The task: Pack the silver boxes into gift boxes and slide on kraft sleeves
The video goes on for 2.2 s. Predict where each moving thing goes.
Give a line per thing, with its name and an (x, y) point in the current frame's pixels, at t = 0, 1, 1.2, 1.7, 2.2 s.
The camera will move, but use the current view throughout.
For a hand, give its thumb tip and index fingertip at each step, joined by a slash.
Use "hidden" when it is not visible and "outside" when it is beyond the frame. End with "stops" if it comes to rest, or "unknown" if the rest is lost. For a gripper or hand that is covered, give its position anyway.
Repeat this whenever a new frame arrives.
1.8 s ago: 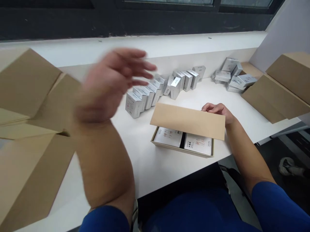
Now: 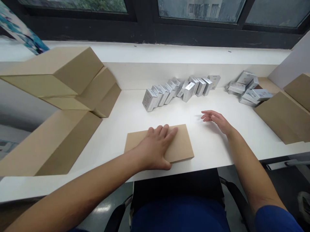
kraft gift box with hinged lid: (159, 146) (161, 146) (161, 146) (160, 142) (162, 157)
right hand: (211, 115)/(202, 113) (197, 144)/(186, 129) (195, 154)/(181, 126) (195, 146)/(184, 127) (199, 156)/(182, 132)

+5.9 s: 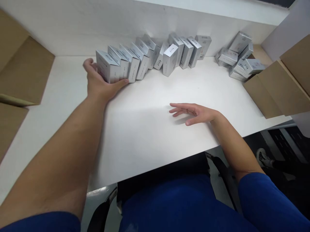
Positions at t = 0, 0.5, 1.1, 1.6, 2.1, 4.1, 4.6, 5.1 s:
kraft gift box with hinged lid: (298, 63) (298, 63) (298, 63) (298, 63) (298, 63) (298, 63) (298, 63) outside
small silver box: (107, 68) (70, 44) (185, 113) (220, 83) (184, 102) (141, 114) stops
small silver box: (120, 64) (67, 68) (168, 109) (173, 103) (171, 99) (155, 124) stops
left hand: (131, 82)/(92, 62) (74, 60)/(96, 52) (174, 111)/(189, 113) (167, 89)/(185, 106) (171, 94)/(188, 101) unknown
right hand: (186, 127)/(170, 105) (189, 113)/(174, 99) (189, 122)/(174, 93) (234, 71)/(219, 75) (190, 93)/(183, 88) (161, 126)/(121, 117) unknown

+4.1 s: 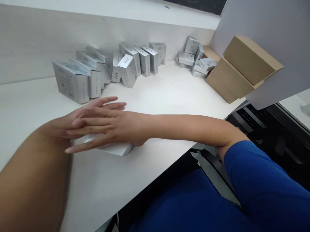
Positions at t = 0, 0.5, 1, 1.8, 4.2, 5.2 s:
kraft gift box with hinged lid: (251, 59) (251, 59) (241, 60) (175, 103) (169, 110) (172, 112)

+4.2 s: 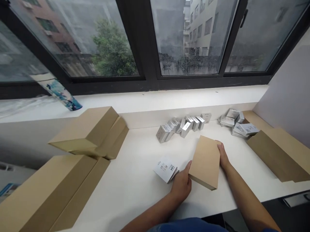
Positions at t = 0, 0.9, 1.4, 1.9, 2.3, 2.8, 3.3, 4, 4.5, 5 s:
kraft gift box with hinged lid: (206, 161) (207, 167) (217, 175) (206, 170) stops
small silver box: (165, 169) (165, 169) (165, 169) (166, 169) (170, 164) (150, 173) (158, 173) (153, 172) (199, 167) (194, 176)
small silver box: (173, 175) (173, 175) (172, 176) (170, 178) (172, 171) (160, 174) (162, 176) (160, 174) (205, 174) hidden
left hand: (186, 179)/(191, 161) (197, 188)/(205, 189) (221, 184)/(223, 150) (158, 180)/(166, 163) (170, 176)/(164, 165) (147, 183)/(152, 167) (156, 184)/(159, 167) (151, 183)/(153, 169) (190, 174)/(197, 161) (182, 177)/(197, 171)

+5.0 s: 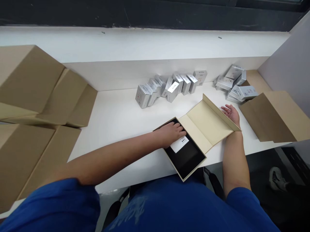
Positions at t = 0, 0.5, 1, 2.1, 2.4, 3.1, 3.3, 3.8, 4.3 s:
small silver box: (178, 142) (175, 139) (169, 136) (161, 141) (161, 141) (161, 141) (161, 141) (161, 141) hidden
pair of small silver boxes: (145, 95) (145, 95) (145, 95) (120, 95) (149, 118) (148, 141) (147, 142) (167, 139) (160, 145)
left hand: (166, 143)/(182, 137) (185, 150)/(182, 136) (180, 148)/(182, 135) (114, 98)/(134, 88) (129, 113)/(164, 110) (146, 123)/(171, 125) (149, 129)/(170, 131) (168, 162)/(157, 116) (169, 173)/(164, 134)

